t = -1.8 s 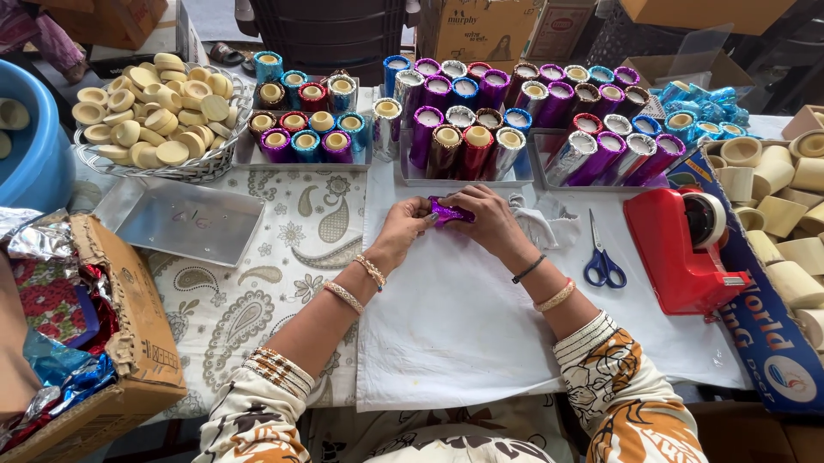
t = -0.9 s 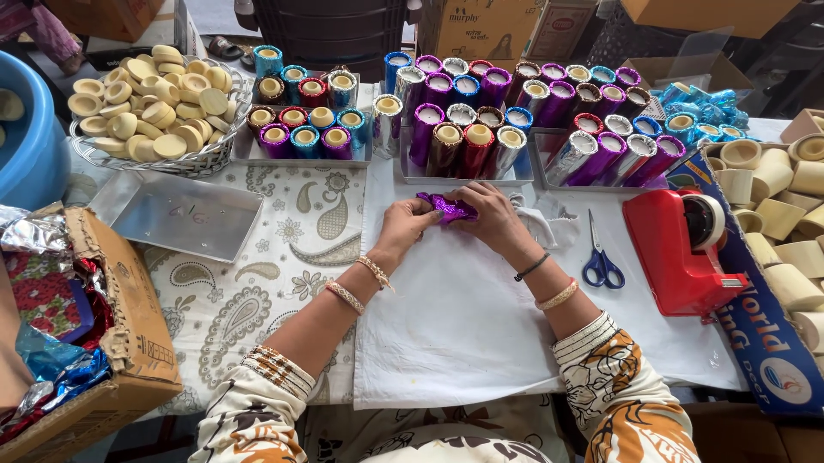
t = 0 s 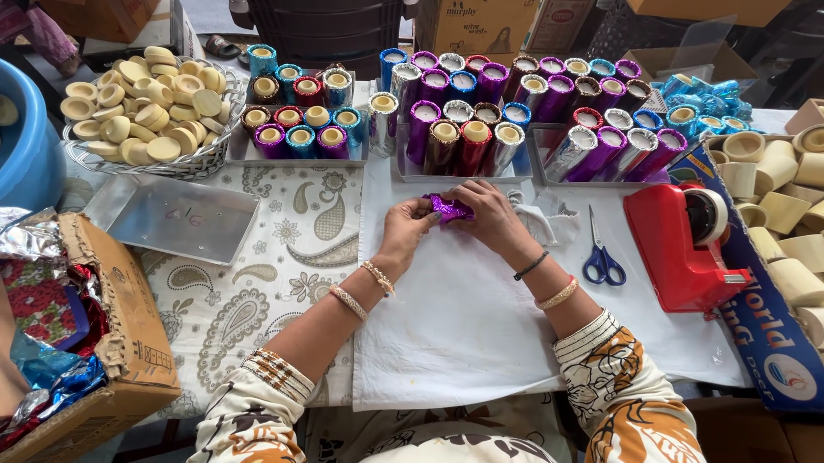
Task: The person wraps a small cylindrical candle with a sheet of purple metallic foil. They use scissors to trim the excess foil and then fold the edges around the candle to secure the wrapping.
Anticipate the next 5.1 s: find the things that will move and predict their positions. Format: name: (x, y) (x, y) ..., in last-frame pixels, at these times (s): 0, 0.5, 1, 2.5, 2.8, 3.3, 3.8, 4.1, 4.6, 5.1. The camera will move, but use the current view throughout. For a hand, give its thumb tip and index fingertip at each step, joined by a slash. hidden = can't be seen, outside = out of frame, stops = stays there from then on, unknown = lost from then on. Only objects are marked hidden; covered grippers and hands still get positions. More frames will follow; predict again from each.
left hand: (441, 215)/(438, 207) (432, 211)/(422, 208) (433, 211)/(432, 205) (417, 210)/(409, 200) (423, 206)/(423, 189) (431, 207)/(433, 201) (441, 215)/(444, 206) (431, 212)/(425, 207) (441, 212)/(438, 214) (440, 219)/(436, 211)

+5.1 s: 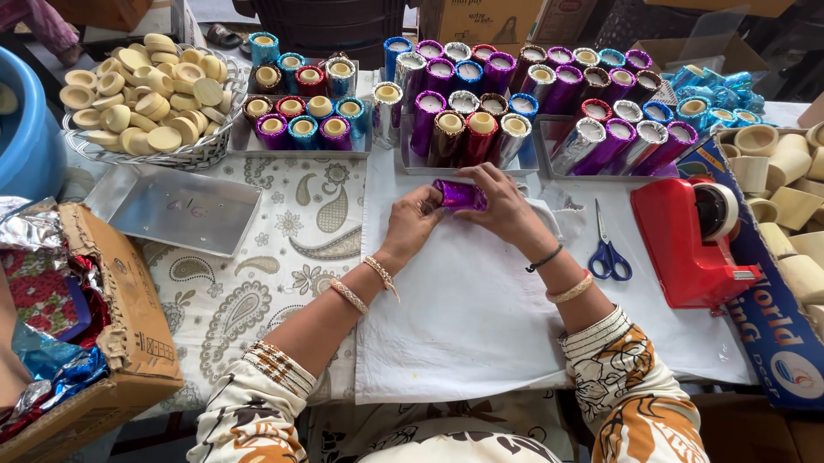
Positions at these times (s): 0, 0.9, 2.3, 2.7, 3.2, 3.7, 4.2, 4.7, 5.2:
purple foil-wrapped candle: (460, 195) (460, 202) (461, 201) (462, 202) (452, 201) (450, 208) stops
left hand: (445, 211)/(441, 203) (443, 202)/(436, 197) (445, 203)/(443, 199) (448, 204)/(448, 205) (423, 186)/(431, 170) (441, 202)/(444, 191) (442, 212)/(441, 198) (446, 219)/(439, 211) (444, 214)/(435, 209)
right hand: (454, 217)/(457, 177) (458, 220)/(457, 189) (458, 218)/(458, 189) (460, 218)/(459, 188) (451, 224)/(453, 180) (441, 233)/(442, 191) (456, 186)/(447, 181) (447, 196)/(453, 186) (445, 196)/(447, 182)

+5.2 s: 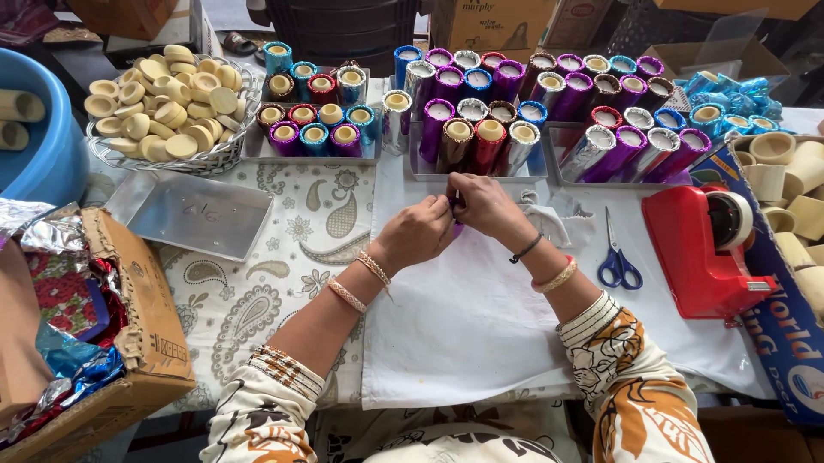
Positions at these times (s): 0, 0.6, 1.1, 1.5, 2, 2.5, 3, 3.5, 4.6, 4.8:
purple foil-wrapped candle: (456, 217) (452, 221) (451, 223) (448, 225) (451, 224) (451, 226) (452, 226) (451, 227) (445, 192) (446, 203)
left hand: (453, 225)/(444, 220) (439, 206)/(439, 197) (446, 203)/(436, 207) (443, 206)/(437, 203) (446, 209)/(435, 210) (446, 214)/(441, 209) (442, 233)/(448, 225) (441, 236)/(450, 220) (418, 189)/(427, 190) (425, 202)/(430, 178)
right hand: (454, 206)/(456, 193) (457, 201)/(455, 200) (451, 206)/(454, 201) (450, 218)/(450, 200) (455, 212)/(451, 207) (454, 210)/(455, 206) (453, 211)/(455, 206) (451, 209)/(455, 205) (453, 208)/(437, 168) (453, 210)/(436, 179)

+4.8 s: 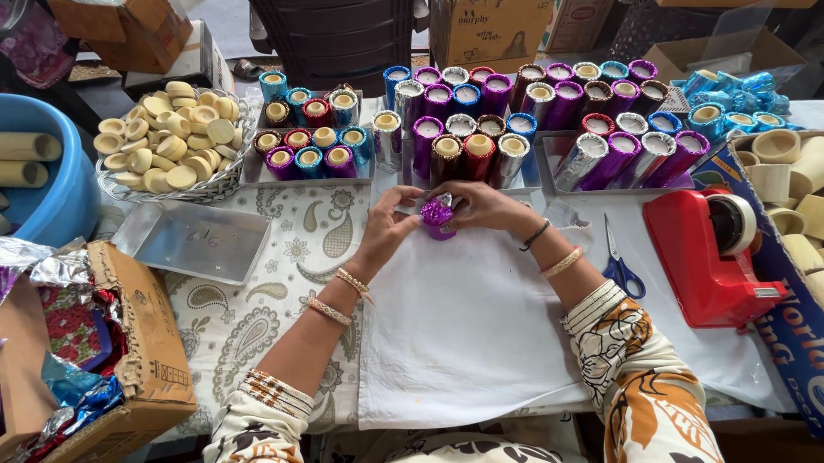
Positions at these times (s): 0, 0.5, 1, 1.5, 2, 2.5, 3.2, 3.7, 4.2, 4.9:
left hand: (418, 219)/(422, 195) (434, 238)/(444, 214) (443, 233)/(435, 198) (445, 235)/(426, 181) (446, 234)/(426, 182) (446, 233)/(428, 183) (446, 223)/(430, 181) (439, 218)/(429, 184) (440, 217)/(429, 196) (439, 215)/(436, 207)
right hand: (447, 226)/(429, 196) (451, 228)/(444, 202) (450, 218)/(436, 202) (444, 203)/(433, 190) (440, 202)/(435, 187) (454, 201)/(447, 186) (448, 219)/(445, 210) (439, 211)/(443, 191) (441, 207)/(433, 189) (451, 222)/(436, 204)

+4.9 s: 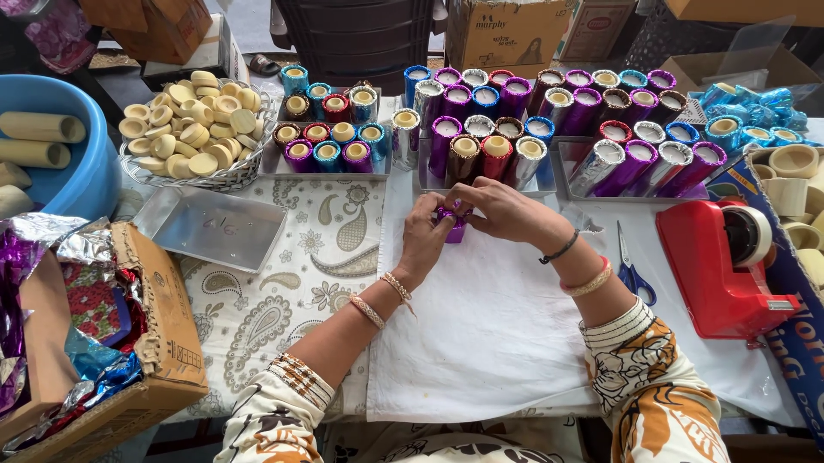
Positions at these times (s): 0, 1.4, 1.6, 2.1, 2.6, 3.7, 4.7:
left hand: (452, 215)/(450, 207) (456, 238)/(453, 217) (457, 236)/(459, 213) (455, 236)/(456, 218) (453, 228)/(450, 206) (442, 217)/(441, 209) (439, 210)/(446, 204)
right hand: (465, 222)/(451, 203) (478, 200)/(483, 190) (469, 212)/(472, 197) (460, 206)/(466, 193) (457, 216)/(452, 201) (458, 214)/(445, 193) (461, 209)/(453, 190)

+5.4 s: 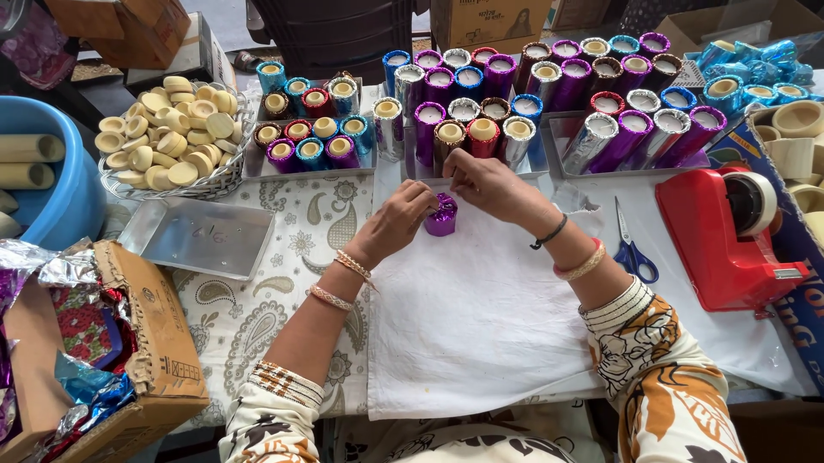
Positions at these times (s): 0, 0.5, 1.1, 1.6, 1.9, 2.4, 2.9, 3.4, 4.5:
left hand: (432, 211)/(434, 204) (433, 209)/(437, 201) (428, 202)/(426, 196) (431, 210)/(431, 204) (434, 210)/(435, 201) (437, 207)/(434, 199) (430, 213)/(430, 207) (429, 207)/(432, 200) (427, 230)/(437, 212)
right hand: (453, 190)/(450, 173) (442, 207)/(440, 185) (441, 215)/(439, 204) (442, 209)/(445, 195) (451, 204)/(443, 183) (444, 206)/(440, 181) (437, 203)/(437, 184) (434, 215)/(435, 183) (438, 208)/(432, 189)

